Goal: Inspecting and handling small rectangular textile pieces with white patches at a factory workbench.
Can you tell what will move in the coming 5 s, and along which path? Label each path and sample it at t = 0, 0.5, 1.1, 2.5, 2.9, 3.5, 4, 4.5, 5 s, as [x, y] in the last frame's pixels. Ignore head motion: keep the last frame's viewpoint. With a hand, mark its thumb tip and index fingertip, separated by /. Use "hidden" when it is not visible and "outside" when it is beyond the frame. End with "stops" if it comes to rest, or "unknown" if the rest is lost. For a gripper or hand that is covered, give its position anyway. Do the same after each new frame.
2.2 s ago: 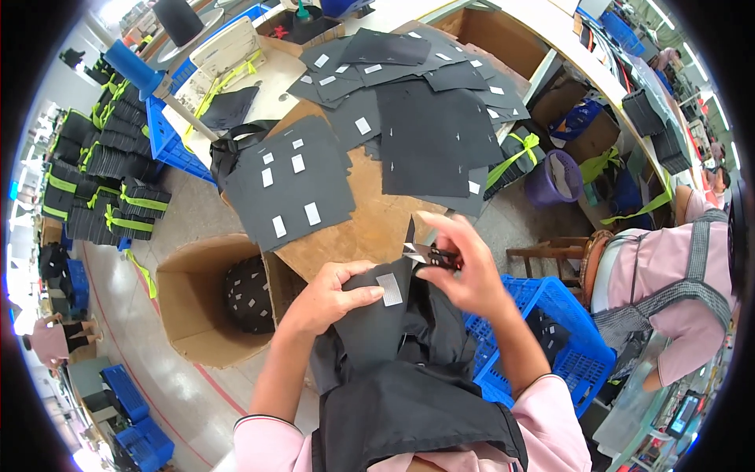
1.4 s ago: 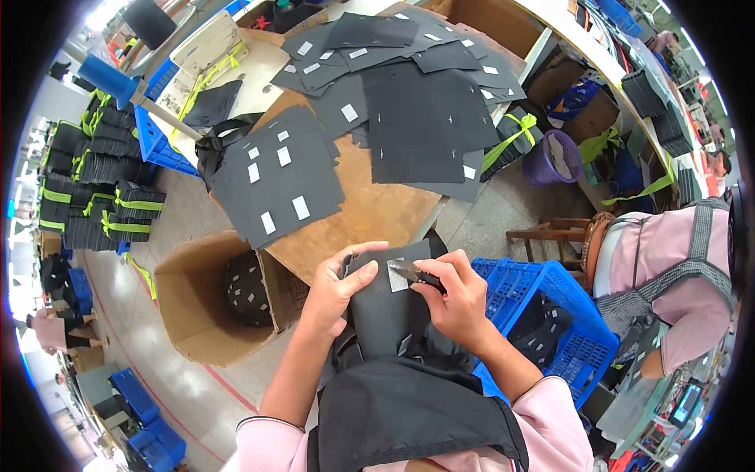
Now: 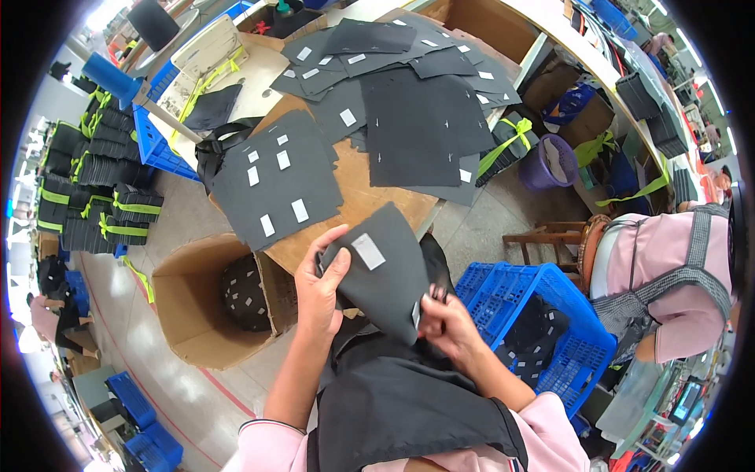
thread snips: [438, 294] [425, 238] [424, 276] [450, 212] [350, 205] [450, 148] [444, 145] [411, 234] [422, 254]
black fabric panel with white patches: [381, 271] [410, 298] [392, 288] [320, 226] [317, 221] [271, 174] [263, 181] stops
black fabric panel with white patches: [410, 130] [410, 130] [410, 130] [410, 130] [410, 130] [410, 130] [402, 130] [374, 298] [377, 313]
left hand: [350, 254]/[346, 234] [401, 299]/[393, 262] [391, 284]/[390, 257] [303, 214]/[296, 202] [314, 212]/[306, 200] [247, 156]/[224, 150] [417, 217]/[402, 149] [367, 249]/[373, 240] [363, 274]/[370, 274]
right hand: [423, 297]/[427, 300] [413, 247]/[416, 224] [430, 286]/[432, 266] [439, 217]/[446, 195] [356, 215]/[350, 195] [437, 156]/[455, 133] [435, 150]/[444, 154] [399, 241]/[407, 231] [406, 260]/[417, 256]

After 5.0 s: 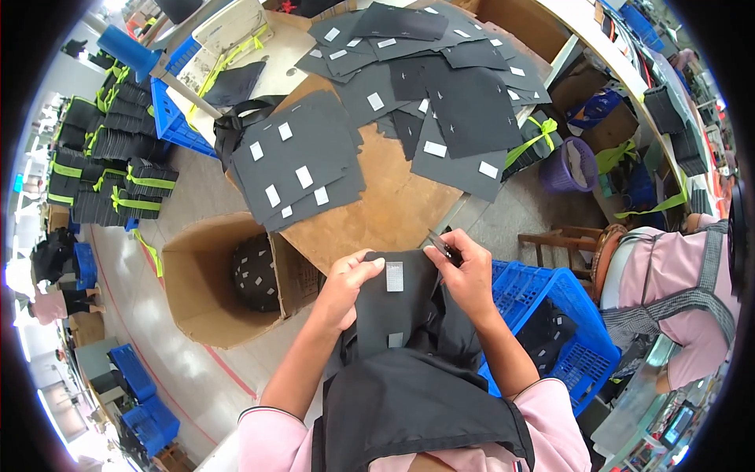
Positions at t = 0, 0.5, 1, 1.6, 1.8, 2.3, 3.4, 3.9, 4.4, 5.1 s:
thread snips: [444, 248] [422, 273] [453, 253] [427, 266] [453, 262] [443, 253] [429, 277] [450, 263] [452, 269] [432, 271]
black fabric panel with white patches: [393, 304] [390, 303] [405, 297] [394, 291] [379, 283] [383, 251] [391, 293] [390, 291] [399, 293] [401, 292]
left hand: [382, 264]/[389, 264] [383, 259]/[389, 263] [382, 240]/[396, 246] [402, 264]/[402, 259] [373, 239]/[375, 235] [352, 260]/[271, 194] [393, 266]/[398, 263] [389, 260]/[395, 258] [394, 270]/[389, 261] [398, 271]/[393, 260]
right hand: [427, 253]/[438, 249] [426, 282]/[430, 267] [446, 265]/[444, 247] [432, 278]/[439, 259] [443, 269]/[452, 246] [428, 260]/[424, 249] [431, 286]/[437, 268] [439, 274]/[449, 248] [432, 273]/[443, 253] [438, 282]/[441, 265]

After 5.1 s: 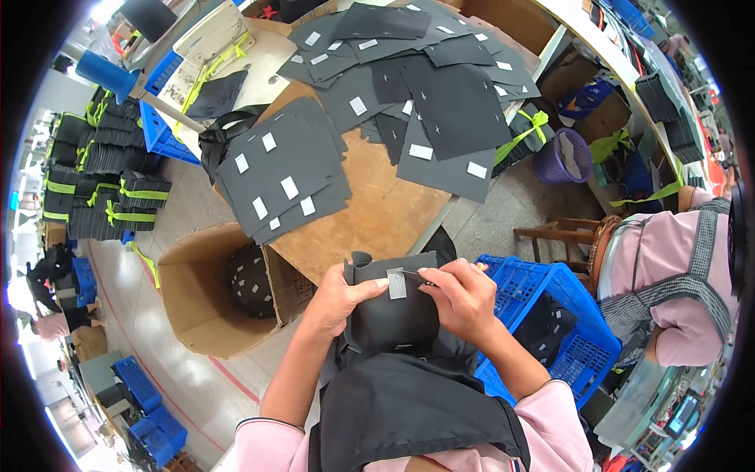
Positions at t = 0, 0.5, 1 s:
thread snips: [421, 278] [416, 283] [422, 260]
black fabric panel with white patches: [390, 301] [389, 303] [373, 286]
left hand: [386, 280]/[381, 268] [386, 282]/[384, 272] [362, 267]/[353, 249]
right hand: [428, 288]/[429, 273] [424, 291]/[424, 275] [420, 269]/[420, 252]

